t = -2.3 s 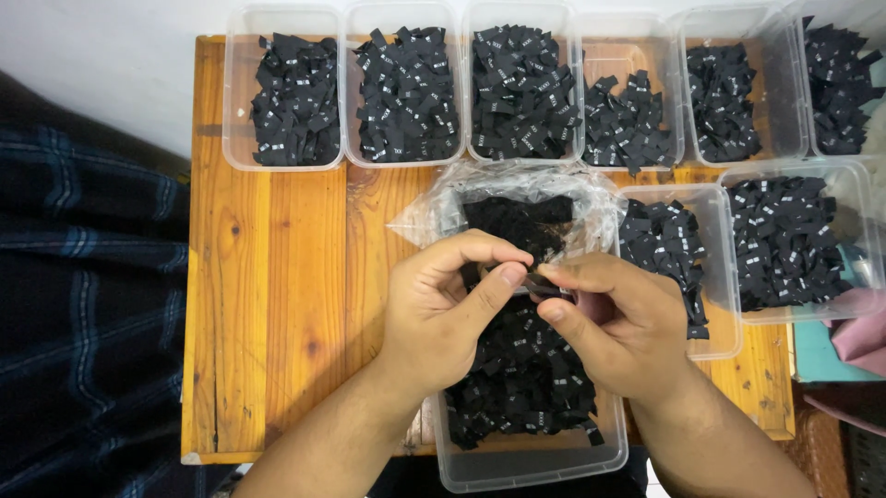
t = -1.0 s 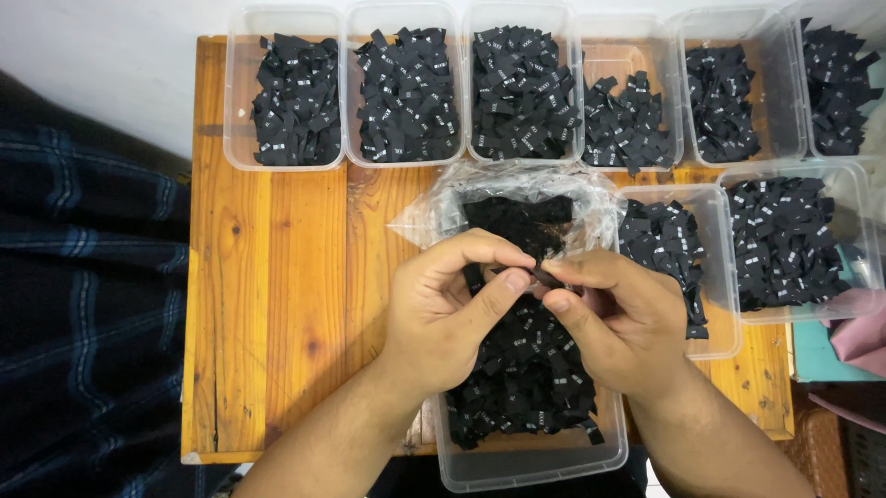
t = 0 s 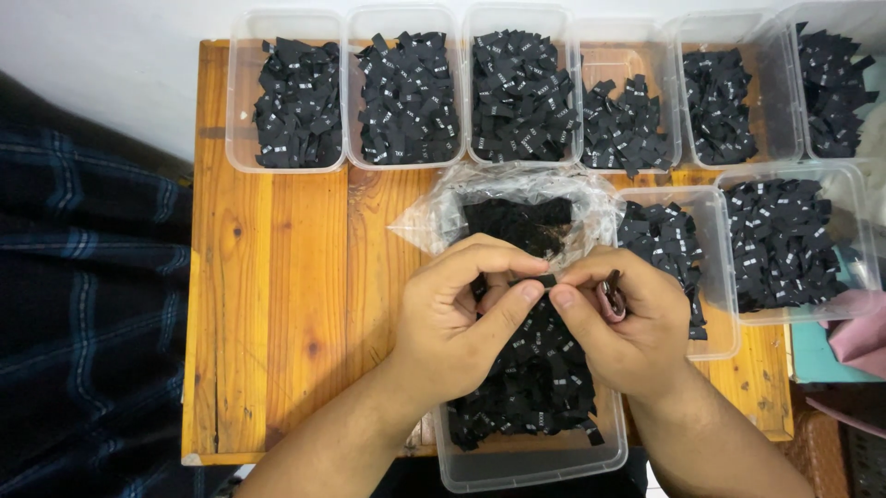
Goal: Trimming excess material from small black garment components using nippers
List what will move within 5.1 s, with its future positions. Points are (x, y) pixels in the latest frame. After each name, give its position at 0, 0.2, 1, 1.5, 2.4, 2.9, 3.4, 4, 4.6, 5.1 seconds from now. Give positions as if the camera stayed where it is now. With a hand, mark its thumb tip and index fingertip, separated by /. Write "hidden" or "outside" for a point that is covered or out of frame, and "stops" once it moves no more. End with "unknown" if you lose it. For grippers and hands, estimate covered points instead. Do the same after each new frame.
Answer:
left hand: (539, 284)/(545, 268) (539, 285)/(545, 270) (539, 288)/(545, 276) (539, 287)/(545, 278) (539, 288)/(546, 282) stops

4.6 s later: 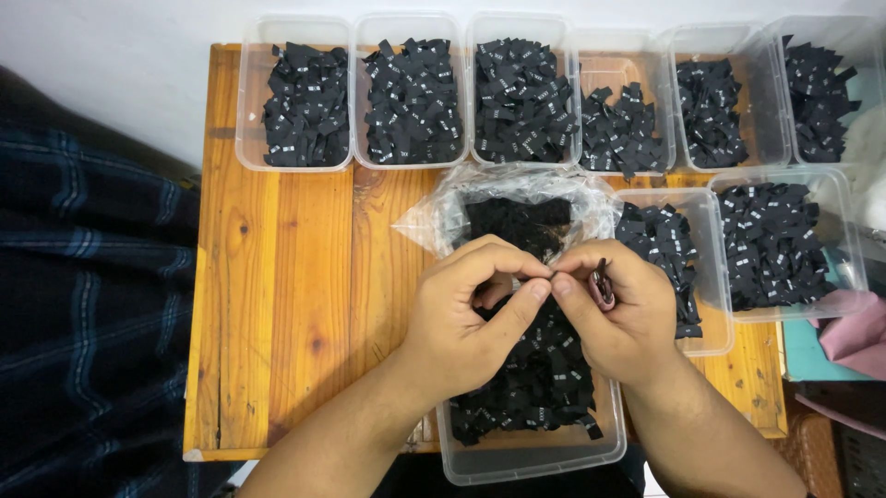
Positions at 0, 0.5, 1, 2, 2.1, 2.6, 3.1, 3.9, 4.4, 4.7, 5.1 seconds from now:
pink-handled thread nippers: (602, 286) (600, 287) (600, 287) (603, 287) (603, 287) (601, 287) (601, 288) (612, 293) (627, 283) stops
left hand: (543, 283)/(550, 277) (541, 283)/(548, 277) (541, 284)/(548, 278) (541, 282)/(547, 277) (541, 282)/(547, 277) (541, 284)/(548, 278) (542, 284)/(548, 278) (541, 281)/(546, 273) (533, 273)/(534, 277) (528, 270)/(532, 271) (529, 269)/(539, 274)
right hand: (561, 277)/(560, 272) (559, 276)/(558, 274) (559, 276)/(558, 274) (561, 276)/(559, 273) (561, 275)/(560, 273) (559, 276)/(558, 274) (559, 277)/(558, 274) (567, 280)/(569, 286) (587, 274)/(576, 267) (586, 272)/(571, 262) (578, 269)/(576, 274)

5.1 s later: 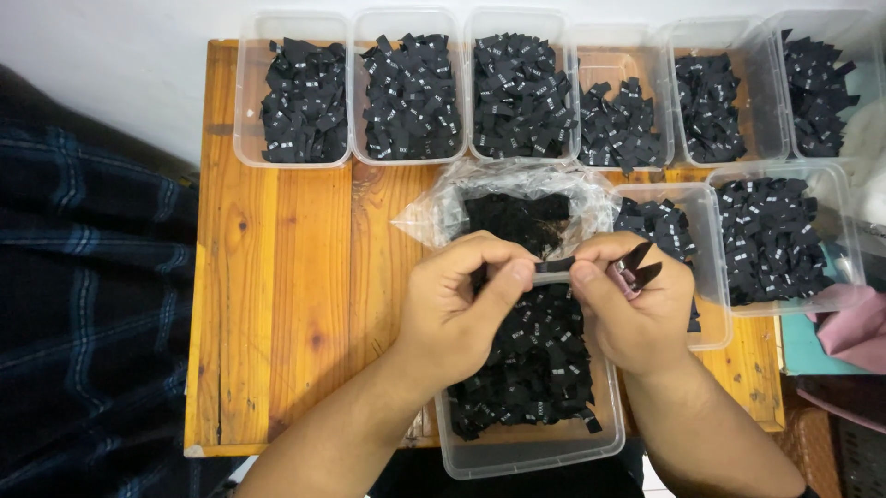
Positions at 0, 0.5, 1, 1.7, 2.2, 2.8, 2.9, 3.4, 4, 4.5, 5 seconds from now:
pink-handled thread nippers: (629, 274) (633, 267) (624, 153) (594, 283) (597, 280) (610, 268) (612, 270) (616, 265) (607, 275) (588, 265) (539, 275)
small black fabric label: (478, 277) (472, 274) (485, 293) (490, 309) (519, 284) (538, 272) (535, 274) (534, 266) (526, 269) (509, 258) (503, 255)
left hand: (527, 264)/(537, 269) (463, 247)/(526, 254) (423, 271)/(520, 200) (433, 321)/(494, 179) (516, 310)/(521, 196) (533, 283)/(529, 234) (534, 283)/(532, 238) (540, 279)/(544, 259) (538, 275)/(536, 263) (514, 256)/(519, 257) (504, 259)/(510, 262)
right hand: (577, 264)/(574, 269) (585, 257)/(582, 263) (580, 148)/(578, 161) (519, 300)/(525, 282) (535, 282)/(542, 280) (554, 272)/(548, 259) (554, 268)/(550, 270) (559, 261)/(554, 264) (548, 267)/(549, 266) (593, 267)/(542, 243) (544, 291)/(518, 278)

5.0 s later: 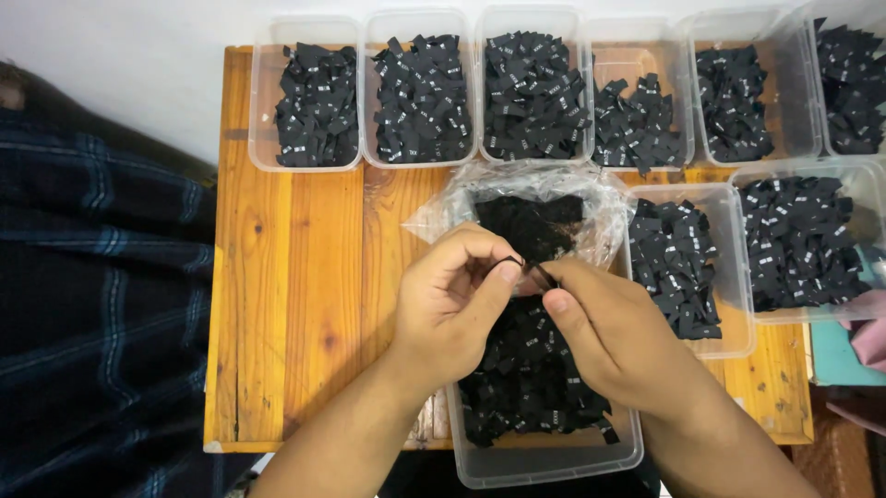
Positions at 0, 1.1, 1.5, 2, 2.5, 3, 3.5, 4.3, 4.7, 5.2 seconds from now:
pink-handled thread nippers: (547, 279) (540, 279) (540, 279) (543, 277) (595, 286) (596, 284) (597, 284) (608, 280) stops
small black fabric label: (508, 260) (510, 267) (511, 268) (514, 267) (529, 279) (530, 280) (536, 280) (541, 275) stops
left hand: (510, 263)/(516, 267) (515, 270)/(520, 276) (517, 271)/(518, 275) (520, 271)/(528, 263) (522, 282)/(522, 270) (521, 281)/(530, 272) (542, 297)/(547, 260) (530, 292)/(520, 282) (541, 288)/(543, 276) (543, 288)/(545, 280)
right hand: (551, 296)/(527, 281) (545, 293)/(550, 311) (545, 294)/(554, 313) (547, 292)/(556, 314) (545, 289)/(549, 274) (549, 285)/(548, 280) (551, 288)/(557, 291) (557, 280)/(556, 270) (560, 279)/(559, 277) (565, 274)/(564, 279)

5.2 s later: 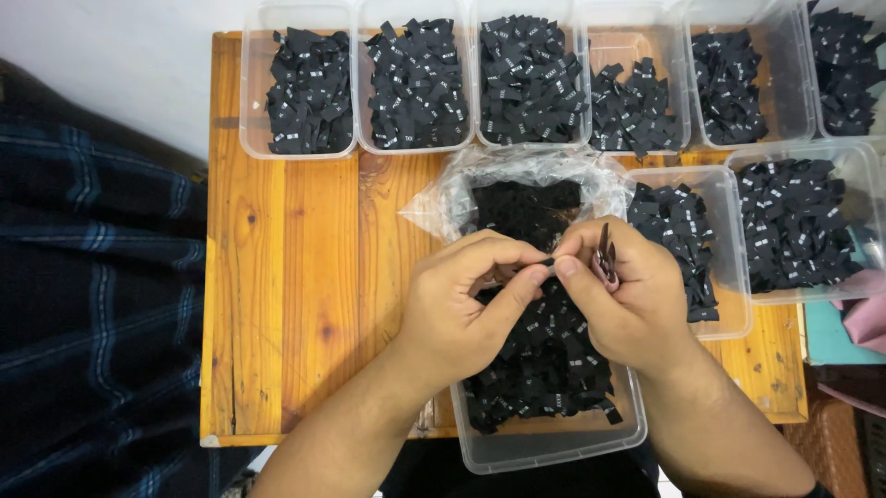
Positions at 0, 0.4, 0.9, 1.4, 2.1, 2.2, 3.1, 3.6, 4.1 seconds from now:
pink-handled thread nippers: (605, 261) (598, 257) (551, 256) (543, 256) stops
small black fabric label: (547, 261) (533, 248) (516, 244) (519, 246) (522, 247) (522, 247) (522, 248) (524, 249) (523, 256)
left hand: (544, 269)/(547, 261) (525, 261)/(530, 244) (505, 243)/(513, 236) (508, 247)/(513, 239) (509, 248)/(516, 241) (510, 249)/(514, 241) (510, 250)/(518, 245) (511, 249)/(518, 244) (515, 255)/(521, 249)
right hand: (565, 256)/(564, 262) (574, 269)/(549, 240) (549, 271)/(528, 252) (541, 271)/(528, 256) (541, 271)/(529, 258) stops

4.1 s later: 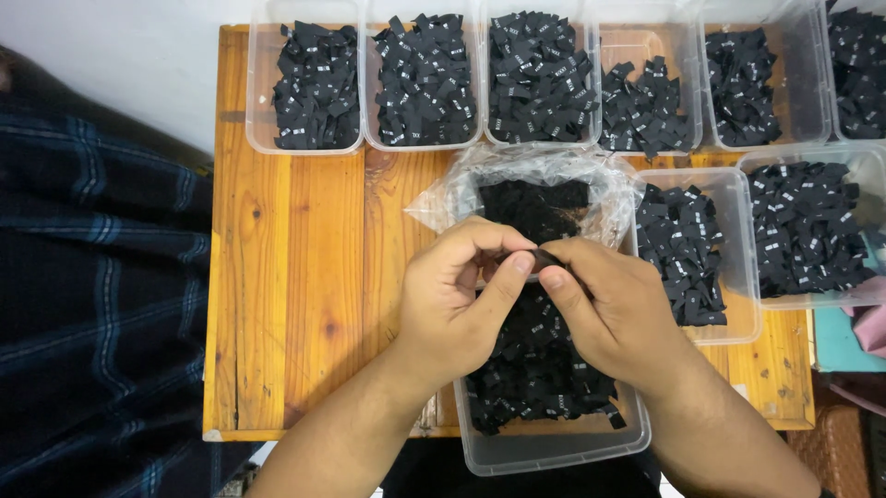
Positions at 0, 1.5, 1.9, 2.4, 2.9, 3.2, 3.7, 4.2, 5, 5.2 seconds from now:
pink-handled thread nippers: (550, 260) (611, 259) (630, 263) (645, 256) (657, 245) (652, 252) (657, 257) (640, 259) (644, 283) (652, 269)
small black fabric label: (532, 256) (548, 259) (403, 153) hidden hidden hidden hidden hidden hidden hidden
small black fabric label: hidden hidden hidden hidden hidden hidden hidden hidden (569, 303) (580, 284)
left hand: (524, 255)/(530, 249) (531, 270)/(538, 260) (402, 162)/(402, 155) (428, 175)/(442, 163) (509, 316)/(538, 306) (528, 316)/(545, 311) (543, 319)/(542, 319) (568, 343)/(577, 320) (568, 336)/(571, 293) (581, 351)/(570, 287)
right hand: (549, 272)/(534, 265) (564, 254)/(559, 239) (582, 253)/(575, 236) (591, 245)/(587, 229) (607, 236)/(601, 229) (604, 239)/(597, 230) (607, 244)/(601, 236) (591, 262)/(582, 246) (582, 298)/(589, 298) (590, 283)/(597, 286)

